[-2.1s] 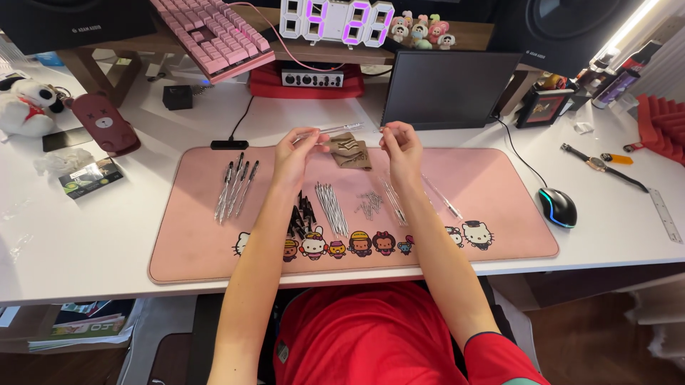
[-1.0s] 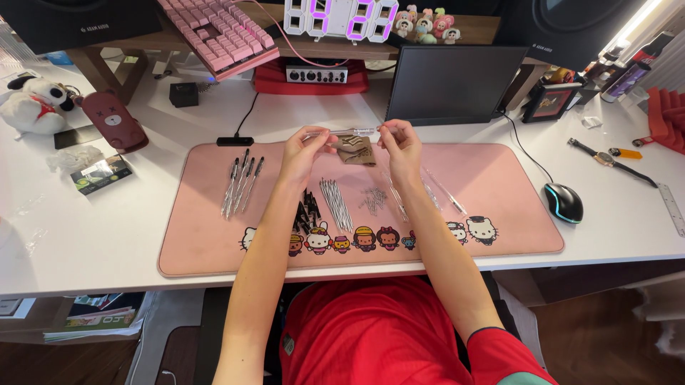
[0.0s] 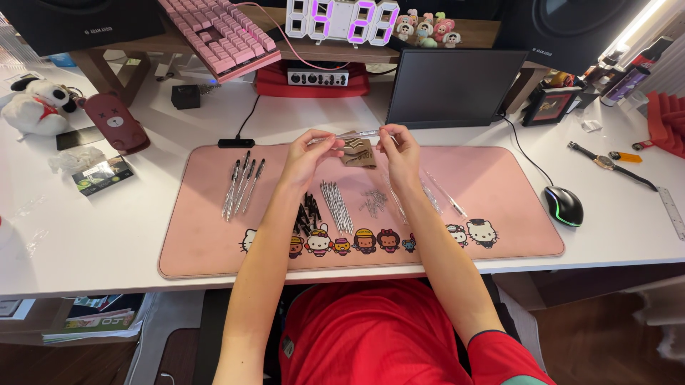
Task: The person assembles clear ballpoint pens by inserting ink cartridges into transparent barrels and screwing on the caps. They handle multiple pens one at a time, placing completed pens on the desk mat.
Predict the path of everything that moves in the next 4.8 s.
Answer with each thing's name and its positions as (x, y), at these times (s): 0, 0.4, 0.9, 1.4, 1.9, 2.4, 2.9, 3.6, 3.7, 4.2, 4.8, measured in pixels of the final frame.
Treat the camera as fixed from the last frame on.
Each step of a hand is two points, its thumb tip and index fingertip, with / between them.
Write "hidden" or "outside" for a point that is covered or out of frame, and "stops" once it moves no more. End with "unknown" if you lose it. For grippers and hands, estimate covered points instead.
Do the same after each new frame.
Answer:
clear pen barrel: (348, 136) (348, 136) (354, 141) (356, 144) (359, 146) (359, 146) (357, 150) (357, 160) (355, 163) (321, 136) (292, 151)
left hand: (335, 138)/(334, 133) (335, 137)/(334, 134) (344, 146)/(342, 141) (346, 152)/(345, 147) (348, 155)/(346, 149) (349, 155)/(347, 150) (350, 156)/(351, 157) (354, 161)/(359, 160) (354, 161)/(358, 160) (329, 142)/(328, 139) (289, 158)/(283, 157)
right hand: (384, 131)/(383, 127) (384, 131)/(383, 127) (388, 129)/(385, 126) (390, 128)/(387, 125) (389, 128)/(387, 126) (387, 130)/(384, 125) (385, 130)/(384, 123) (377, 133)/(377, 126) (370, 137)/(370, 129) (361, 146)/(361, 137) (363, 144)/(362, 139)

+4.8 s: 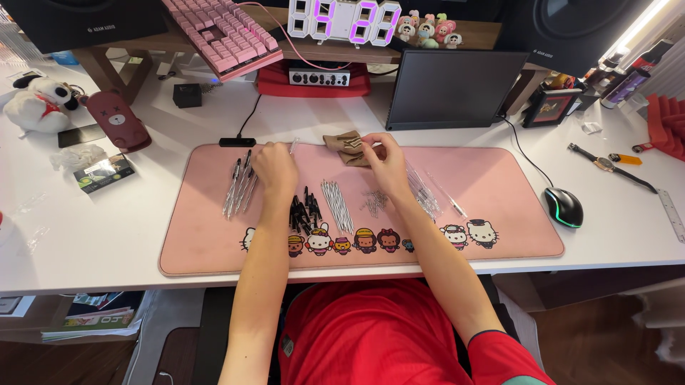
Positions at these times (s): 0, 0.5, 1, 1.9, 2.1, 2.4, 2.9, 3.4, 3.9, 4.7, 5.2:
brown patterned cloth: (352, 149) (351, 148) (333, 143) (342, 148) (342, 148) (342, 148) (342, 148) (332, 152) (344, 140) stops
thin white ink cartridge: hidden hidden hidden hidden hidden hidden (343, 177) (313, 133) (331, 135) (342, 145) (344, 144)
left hand: (289, 157)/(283, 157) (294, 160)/(288, 159) (303, 161)/(298, 157) (320, 152)/(316, 153) (319, 152)/(316, 153) (319, 152)/(317, 154) (333, 150)/(332, 153) (318, 137)/(317, 135) (332, 140)/(333, 144) (343, 150)/(343, 153) (341, 151)/(340, 151)
right hand: (363, 144)/(362, 139) (363, 147)/(362, 142) (334, 152)/(333, 138) (340, 191)/(343, 193) (337, 191)/(343, 192) (337, 192)/(343, 188) (331, 162)/(342, 164) (327, 149)/(329, 140) (349, 130)/(347, 129) (351, 130)/(347, 137) (343, 134)/(339, 139)

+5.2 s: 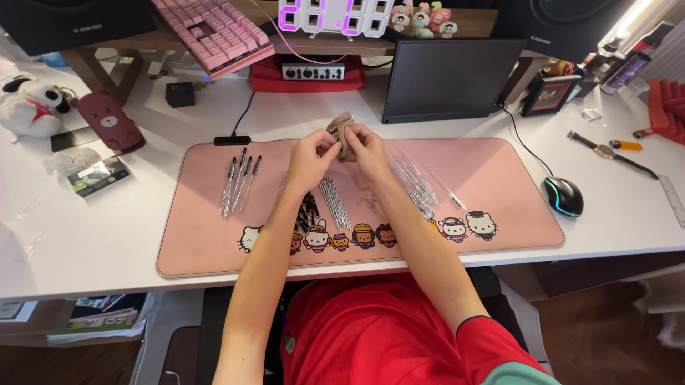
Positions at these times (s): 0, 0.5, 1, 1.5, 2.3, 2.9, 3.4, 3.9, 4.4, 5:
thin white ink cartridge: (343, 139) (345, 138) (347, 137) (332, 127) (343, 147) (333, 134) (331, 140) (335, 145) (334, 148) (344, 128)
left hand: (340, 146)/(338, 146) (342, 146)/(342, 148) (342, 146)/(343, 148) (330, 134)/(331, 139) (334, 140)/(346, 134) (339, 137)/(343, 129) (336, 134)/(333, 130) (340, 139)/(327, 137) (340, 139)/(330, 138) (341, 146)/(339, 140)
right hand: (341, 129)/(337, 135) (341, 130)/(338, 135) (359, 123)/(355, 128) (355, 124)/(353, 131) (355, 125)/(348, 129) (356, 126)/(349, 130) (347, 127)/(342, 133) (340, 134)/(334, 139) stops

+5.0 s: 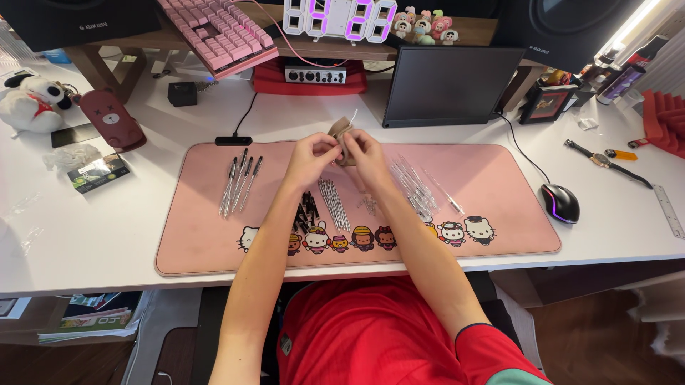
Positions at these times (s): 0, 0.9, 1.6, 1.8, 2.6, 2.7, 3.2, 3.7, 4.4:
thin white ink cartridge: (347, 130) (351, 138) (349, 132) (351, 139) (330, 126) (327, 123) (345, 132) (356, 141) (357, 143)
left hand: (343, 148)/(342, 143) (344, 152)/(344, 146) (344, 150)/(344, 144) (344, 151)/(345, 146) (327, 133)/(326, 131) (324, 132)/(322, 130) (337, 143)/(338, 138) (332, 138)/(329, 143) (299, 163)/(293, 161)
right hand: (340, 135)/(336, 141) (356, 127)/(352, 136) (345, 131)/(343, 138) (358, 125)/(356, 135) (361, 129)/(367, 127) (349, 139)/(351, 133) (356, 129)/(348, 129) (364, 128)/(361, 125) (364, 129)/(362, 122)

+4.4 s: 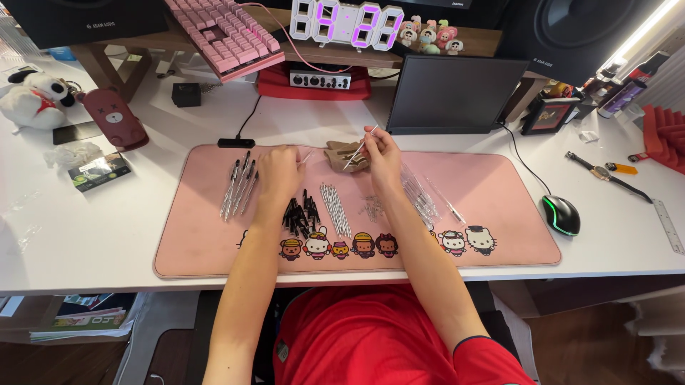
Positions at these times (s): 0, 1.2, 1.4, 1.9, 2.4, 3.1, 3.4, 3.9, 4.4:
clear pen barrel: (303, 160) (328, 163) (330, 163) (331, 163) (326, 161) (312, 142) (293, 151) (290, 159) (290, 158)
thin white ink cartridge: (360, 148) (379, 133) (374, 134) (369, 137) (336, 153) hidden hidden hidden hidden
left hand: (301, 166)/(296, 164) (329, 162)/(332, 159) (330, 162)/(332, 159) (330, 162)/(332, 160) (331, 160)/(332, 157) (316, 145)/(316, 143) (293, 157)/(287, 155) (290, 165)/(284, 160) (289, 166)/(283, 160)
right hand: (367, 135)/(366, 127) (395, 128)/(405, 120) (389, 128)/(399, 119) (382, 130)/(393, 119) (350, 139)/(351, 134) (345, 145)/(344, 126) (315, 187)/(318, 184) (317, 205)/(320, 201) (318, 204)/(323, 200)

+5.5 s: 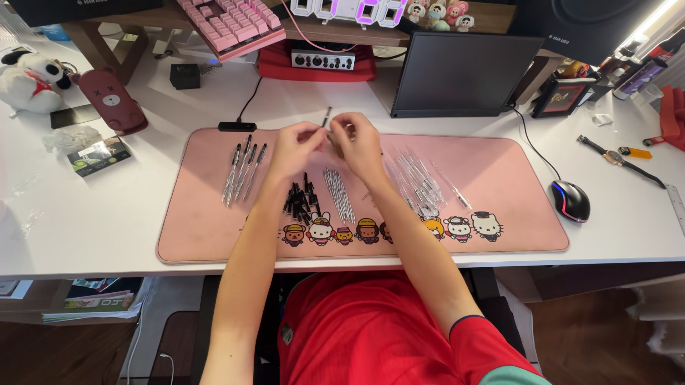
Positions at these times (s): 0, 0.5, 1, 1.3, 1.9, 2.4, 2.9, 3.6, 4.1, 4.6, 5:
brown patterned cloth: (335, 140) (344, 135) (349, 133) (345, 133) (346, 133) (343, 136) (346, 138) (346, 136) (348, 134) (344, 137) (343, 136)
black pen cap: (325, 119) (323, 120) (335, 136) (334, 134) (331, 129) (330, 125) (333, 127) (327, 119) (318, 123) (326, 141) (328, 145)
left hand: (326, 130)/(327, 131) (323, 133)/(321, 128) (337, 142)/(338, 139) (341, 143)/(342, 139) (332, 135)/(337, 134) (326, 129)/(331, 127) (333, 132)/(334, 127) (316, 115)/(317, 114) (314, 115)/(320, 114) (331, 126)/(329, 126) (334, 129)/(335, 131)
right hand: (332, 124)/(334, 121) (341, 128)/(345, 128) (353, 117)/(351, 115) (346, 122)/(348, 120) (345, 122)/(343, 124) (343, 125)/(343, 129) (342, 127)/(343, 130) (343, 123)/(343, 124) (351, 120)/(350, 121) (341, 124)/(339, 124) (341, 125)/(336, 128)

